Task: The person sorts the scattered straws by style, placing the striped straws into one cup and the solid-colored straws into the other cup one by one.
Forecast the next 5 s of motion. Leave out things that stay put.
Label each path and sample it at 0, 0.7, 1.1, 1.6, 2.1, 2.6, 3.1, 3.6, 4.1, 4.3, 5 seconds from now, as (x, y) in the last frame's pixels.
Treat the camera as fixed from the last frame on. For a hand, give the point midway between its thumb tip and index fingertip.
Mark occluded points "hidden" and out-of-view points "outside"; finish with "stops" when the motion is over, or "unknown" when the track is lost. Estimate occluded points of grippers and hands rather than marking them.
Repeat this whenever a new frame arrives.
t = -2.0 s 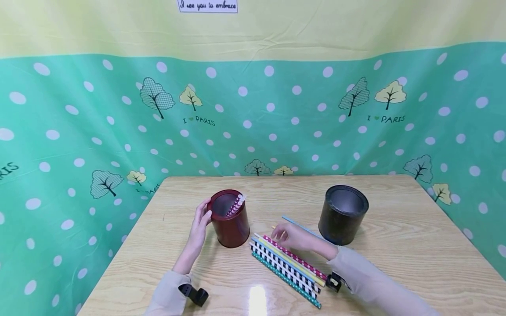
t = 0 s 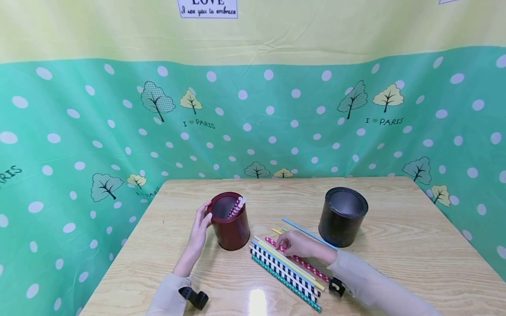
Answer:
pink polka-dot straw: (297, 259) (295, 251) (293, 247) (290, 241) (284, 232) (275, 220) (265, 208) (254, 193) (247, 187) (245, 188) (235, 208)
right hand: (276, 255) (276, 243) (276, 236) (276, 228) (274, 218) (271, 208) (265, 199) (259, 186) (251, 182) (249, 183) (254, 205)

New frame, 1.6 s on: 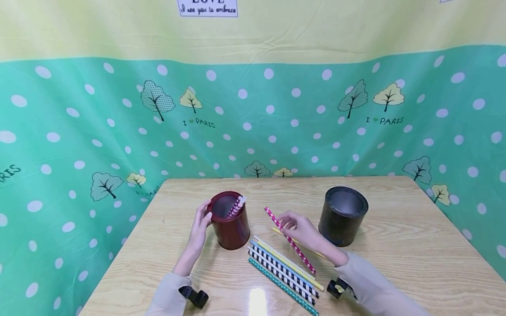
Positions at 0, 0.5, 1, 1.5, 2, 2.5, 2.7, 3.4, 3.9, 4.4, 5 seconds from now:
pink polka-dot straw: (290, 241) (284, 232) (275, 220) (265, 207) (254, 193) (247, 187) (245, 187) (235, 208) stops
right hand: (276, 227) (274, 217) (271, 208) (265, 198) (259, 185) (251, 181) (249, 183) (254, 205) (260, 237) (267, 250) (272, 256)

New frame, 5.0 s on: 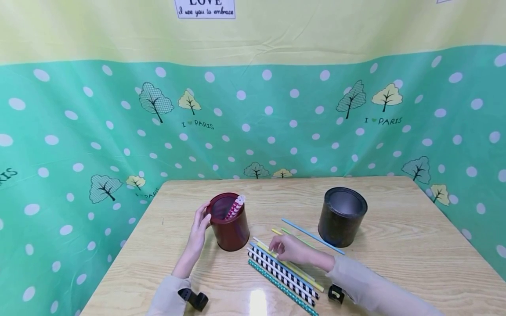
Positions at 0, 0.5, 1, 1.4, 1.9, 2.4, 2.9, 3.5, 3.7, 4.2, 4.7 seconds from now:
pale yellow straw: (289, 266) (290, 266) (291, 261) (292, 260) (292, 260) (291, 250) (283, 233) (274, 222) (272, 218) (266, 210) (259, 196)
thin white straw: (284, 259) (284, 259) (287, 254) (290, 247) stops
right hand: (271, 257) (273, 259) (274, 257) (273, 256) (274, 254) (273, 244) (274, 228) (271, 217) (269, 212) (267, 202) (260, 189)

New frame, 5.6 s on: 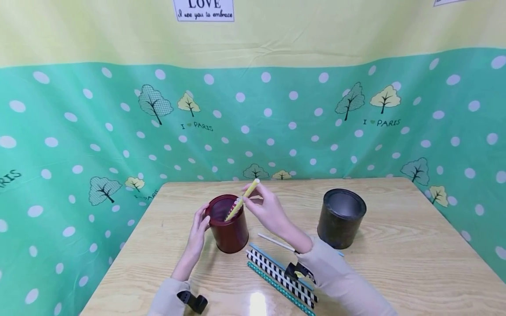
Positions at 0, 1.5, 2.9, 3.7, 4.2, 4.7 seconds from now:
pale yellow straw: (242, 200) (219, 218) stops
right hand: (240, 197) (255, 237) (266, 265) (267, 265) (266, 265) (267, 259)

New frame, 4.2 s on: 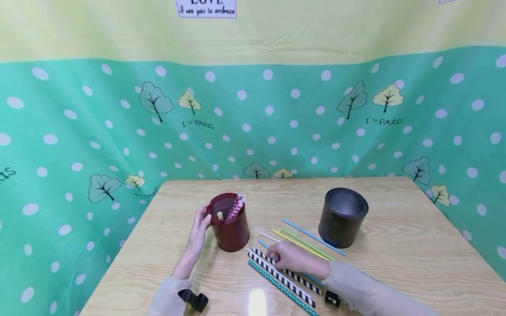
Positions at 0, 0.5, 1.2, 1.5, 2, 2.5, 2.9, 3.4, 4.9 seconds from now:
black and white striped straw: (286, 270) (287, 264) (277, 247) (267, 231) (260, 215) (257, 202) (252, 196) (241, 199) (234, 211)
right hand: (267, 265) (269, 258) (264, 238) (261, 224) (258, 209) (257, 199) (253, 196) (242, 197) (257, 256)

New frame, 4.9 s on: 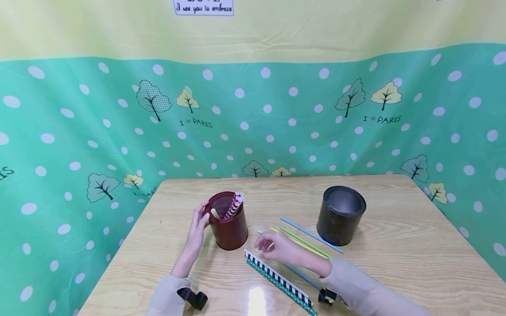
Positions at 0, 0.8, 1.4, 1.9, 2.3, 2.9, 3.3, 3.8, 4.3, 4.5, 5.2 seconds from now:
teal polka-dot straw: (280, 286) (280, 286) (280, 286) (281, 287) (281, 286) (282, 279) (282, 279) (280, 274) (276, 265) (274, 261) (264, 248)
black and white striped straw: (277, 278) (277, 278) (277, 278) (277, 278) (277, 278) (282, 270) (285, 266) stops
right hand: (255, 254) (261, 269) (262, 275) (263, 279) (262, 280) (263, 278) (263, 279) (262, 270) (260, 258) (258, 253) (254, 236)

